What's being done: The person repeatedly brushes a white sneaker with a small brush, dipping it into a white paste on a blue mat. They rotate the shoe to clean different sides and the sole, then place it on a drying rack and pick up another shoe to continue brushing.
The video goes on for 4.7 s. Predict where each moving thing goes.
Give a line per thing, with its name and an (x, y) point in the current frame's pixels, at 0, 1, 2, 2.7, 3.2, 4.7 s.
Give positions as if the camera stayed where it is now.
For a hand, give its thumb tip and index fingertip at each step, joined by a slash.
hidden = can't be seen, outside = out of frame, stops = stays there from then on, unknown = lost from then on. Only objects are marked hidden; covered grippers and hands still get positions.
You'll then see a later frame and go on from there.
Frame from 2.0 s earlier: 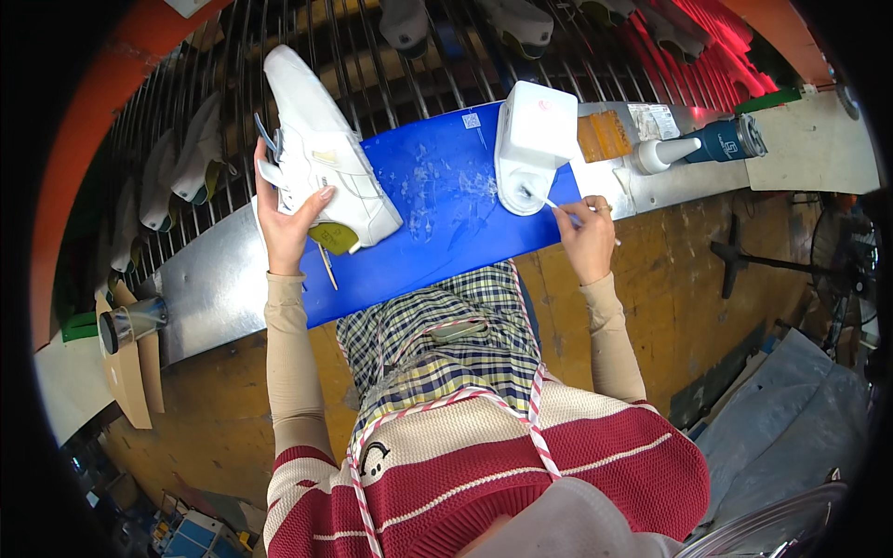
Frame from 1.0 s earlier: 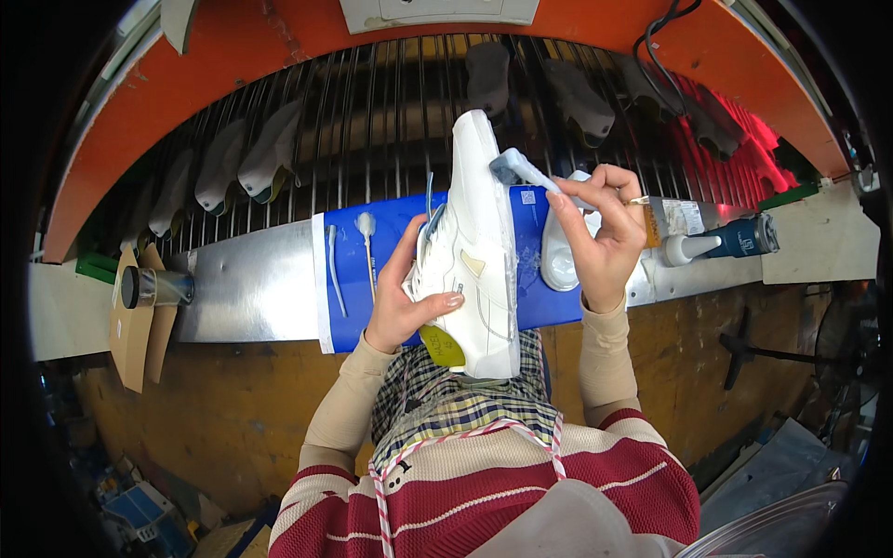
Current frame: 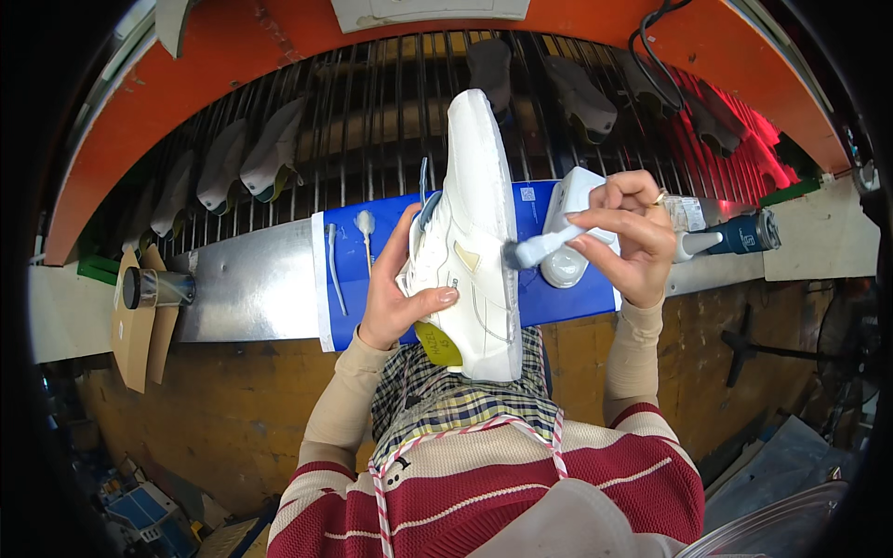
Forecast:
white sneaker on a green last: (470, 244) (474, 249) (470, 243) (459, 241) (456, 252) (449, 252)
small white brush with dark bristles: (555, 240) (542, 167) (552, 222) (548, 217) (575, 272) (551, 269)
left hand: (455, 292)/(424, 205) (448, 262)/(421, 201) (431, 238)/(416, 193) (417, 237)/(409, 193) (402, 243)/(406, 201) (398, 230)/(408, 204)
right hand: (564, 235)/(573, 207) (556, 184)/(571, 165) (563, 238)/(575, 216) (562, 224)/(571, 201) (584, 271)/(586, 257) (562, 278)/(566, 260)

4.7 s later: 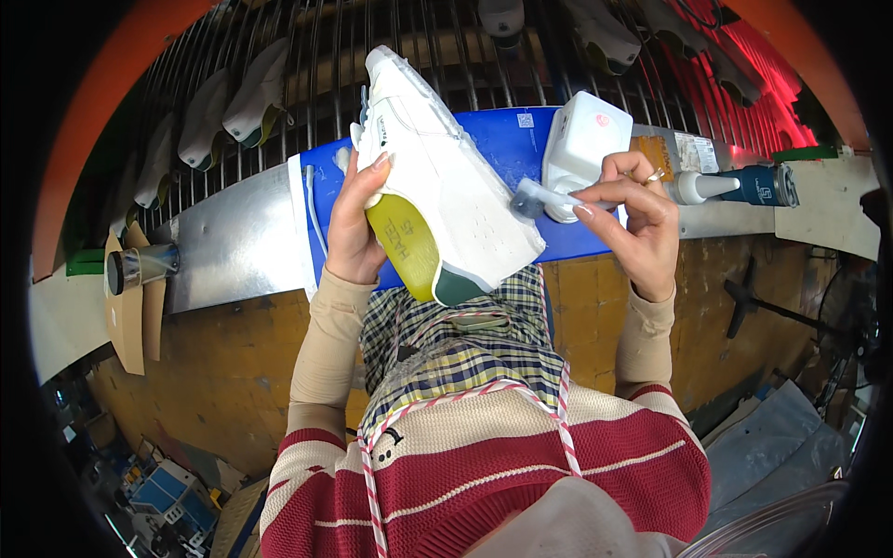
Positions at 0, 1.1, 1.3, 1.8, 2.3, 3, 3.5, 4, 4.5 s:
white sneaker on a green last: (441, 184) (434, 234) (483, 230) (441, 273) (454, 292) (391, 214) (376, 198) (371, 124) (375, 45)
small white brush with dark bristles: (561, 202) (561, 195) (572, 196) (531, 188) (469, 222) (461, 254) (455, 289) (576, 68) (571, 65)
left hand: (380, 162)/(392, 133) (382, 178)/(419, 159) (386, 176)/(444, 165) (427, 209)/(498, 212) (465, 276)/(524, 298) (406, 185)/(480, 185) (382, 169)/(459, 161) (370, 130)/(425, 105) (372, 76)/(399, 59)
right hand: (573, 214)/(578, 193) (583, 200)/(588, 169) (597, 203)/(597, 167) (560, 187)/(549, 143) (500, 203)/(474, 167) (516, 241)/(524, 212) (493, 250)/(492, 225) (586, 75)/(593, 78) (582, 80)/(588, 89)

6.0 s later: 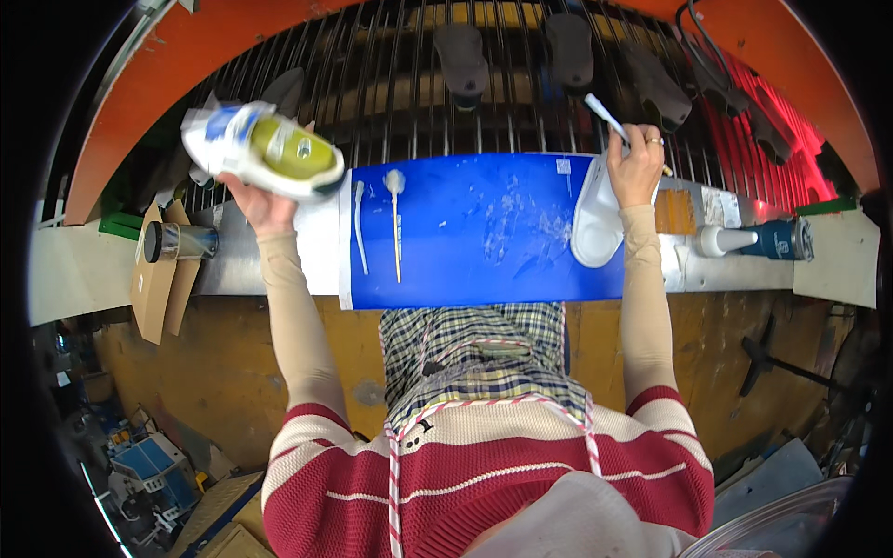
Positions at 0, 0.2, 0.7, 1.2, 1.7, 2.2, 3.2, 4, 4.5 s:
white sneaker on a green last: (262, 151) (271, 226) (395, 213) (318, 154) (298, 195) (448, 218) (482, 211) (467, 180) (469, 184)
small white brush with dark bristles: (613, 123) (510, 192) (576, 236) (620, 258) (607, 262) (608, 229) (590, 96) (555, 184) (563, 150)
left hand: (238, 169)/(264, 131) (244, 242)/(273, 163) (331, 258)/(361, 201) (285, 248)/(324, 169) (354, 210)/(341, 171) (443, 197)/(410, 148) (463, 226)/(470, 219) (459, 181)/(453, 160) (457, 189)/(460, 171)
right hand: (609, 134)/(616, 134) (494, 207)/(487, 194) (522, 287)/(527, 209) (629, 269)/(633, 264) (616, 273)/(617, 271) (614, 241)/(603, 237) (603, 118)/(613, 97) (555, 206)/(556, 193) (575, 174)/(588, 154)

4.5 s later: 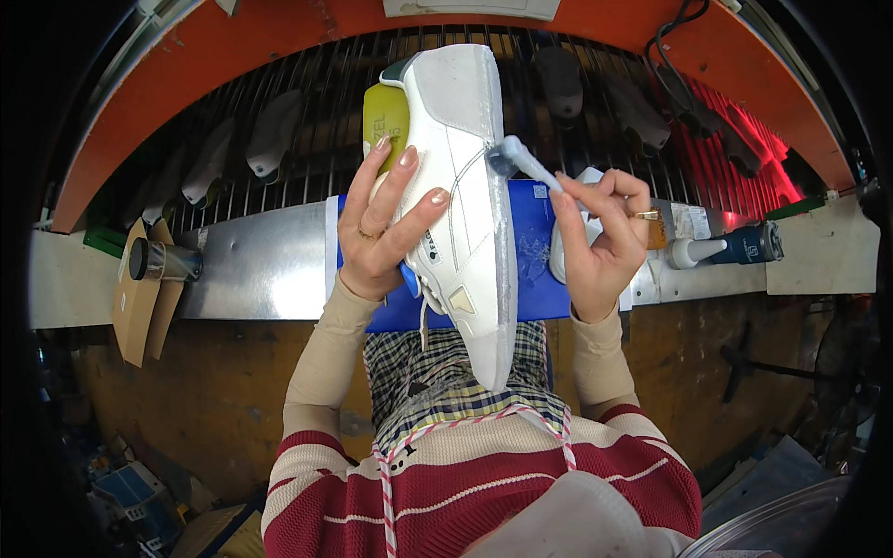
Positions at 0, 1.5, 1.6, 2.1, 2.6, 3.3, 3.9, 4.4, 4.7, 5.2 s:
white sneaker on a green last: (453, 209) (450, 199) (450, 200) (452, 197) (453, 197) (458, 198) (466, 207) (469, 209) (474, 222) (482, 244)
small white brush with dark bristles: (541, 174) (556, 204) (559, 198) (561, 239) (563, 272) (556, 230) (562, 210) (581, 251) (586, 255) (591, 226)
left hand: (444, 213)/(449, 196) (441, 201)/(450, 179) (441, 202)/(451, 180) (442, 194)/(446, 161) (422, 173)/(424, 126) (417, 188)/(424, 132) (422, 195)/(436, 137) (410, 208)/(431, 147) (426, 234)/(438, 169) (427, 249)/(444, 184)
right hand: (552, 196)/(564, 177) (571, 222)/(578, 205) (573, 217)/(581, 201) (572, 246)/(579, 222) (567, 287)/(570, 268) (568, 248)/(578, 230) (573, 226)/(583, 205) (587, 261)/(597, 236) (590, 261)/(606, 235) (597, 246)/(606, 225)

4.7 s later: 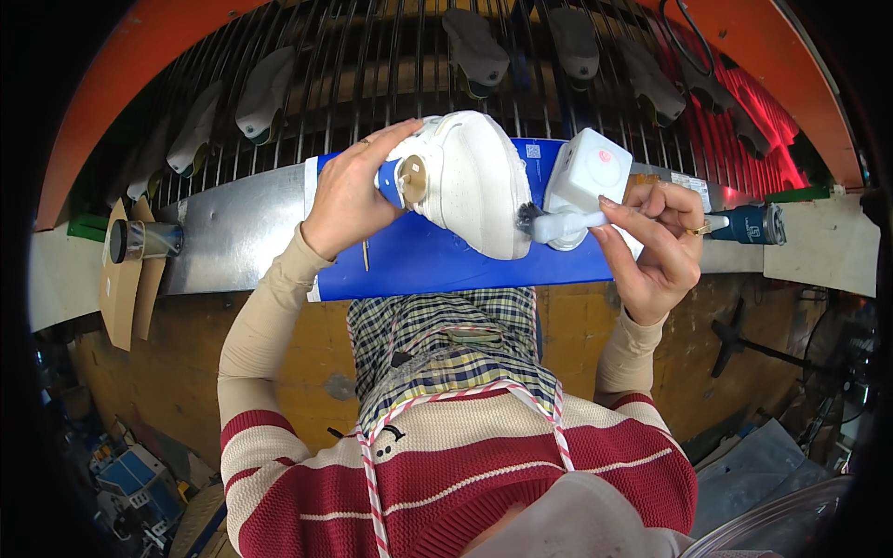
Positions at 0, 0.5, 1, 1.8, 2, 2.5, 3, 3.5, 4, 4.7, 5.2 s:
white sneaker on a green last: (460, 181) (468, 205) (461, 198) (412, 179) (380, 181) (415, 202) (461, 211) (467, 202) (468, 207) (470, 198) (463, 192)
small white brush with dark bristles: (583, 222) (590, 191) (587, 224) (617, 206) (595, 236) (583, 244) (558, 204) (547, 119) (557, 66) (541, 84) (549, 165)
left hand: (408, 194)/(421, 124) (409, 210)/(427, 140) (401, 213)/(417, 146) (380, 255)/(399, 186) (330, 203)/(359, 170) (358, 197)/(392, 180) (425, 210)/(433, 173) (439, 242)/(432, 165) (444, 261)/(431, 169) (432, 227)/(435, 162) (424, 213)/(425, 153)
right hand: (587, 228)/(607, 202) (595, 213)/(606, 190) (596, 234)/(610, 207) (611, 221)/(628, 203) (605, 246)/(612, 242) (588, 249)/(593, 252) (563, 220)/(558, 212) (558, 137)/(569, 121) (576, 81)/(589, 61) (555, 107)/(559, 90) (558, 185)/(571, 164)

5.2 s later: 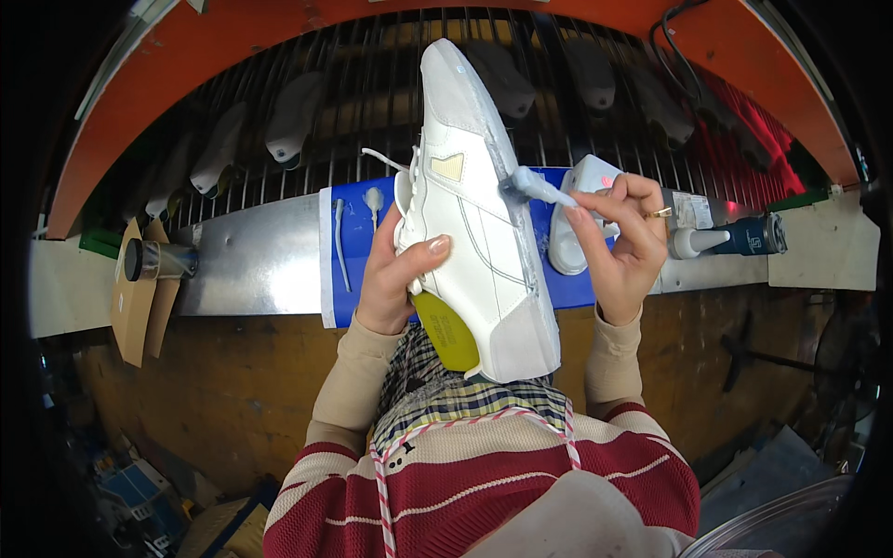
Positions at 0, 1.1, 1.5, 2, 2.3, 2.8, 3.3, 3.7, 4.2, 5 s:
white sneaker on a green last: (477, 223) (474, 226) (480, 231) (476, 237) (415, 224) (446, 237) (474, 233) (465, 229) (460, 239) (463, 231)
small white brush with dark bristles: (555, 195) (571, 220) (626, 195) (600, 259) (602, 250) (602, 267) (575, 258) (547, 239) (544, 203) (546, 234)
left hand: (442, 243)/(440, 186) (436, 244)/(437, 187) (443, 235)/(443, 186) (423, 231)/(435, 188) (353, 215)/(407, 193) (391, 223)/(422, 203) (430, 218)/(440, 188) (423, 225)/(421, 183) (422, 238)/(411, 190) (415, 219)/(421, 185)
right hand: (565, 214)/(576, 194) (582, 223)/(587, 202) (610, 208)/(586, 218) (600, 231)/(579, 238) (613, 261)/(616, 261) (608, 274)/(614, 273) (582, 266)/(572, 262) (558, 255)/(566, 239) (557, 218)/(568, 200) (556, 257)/(560, 247)

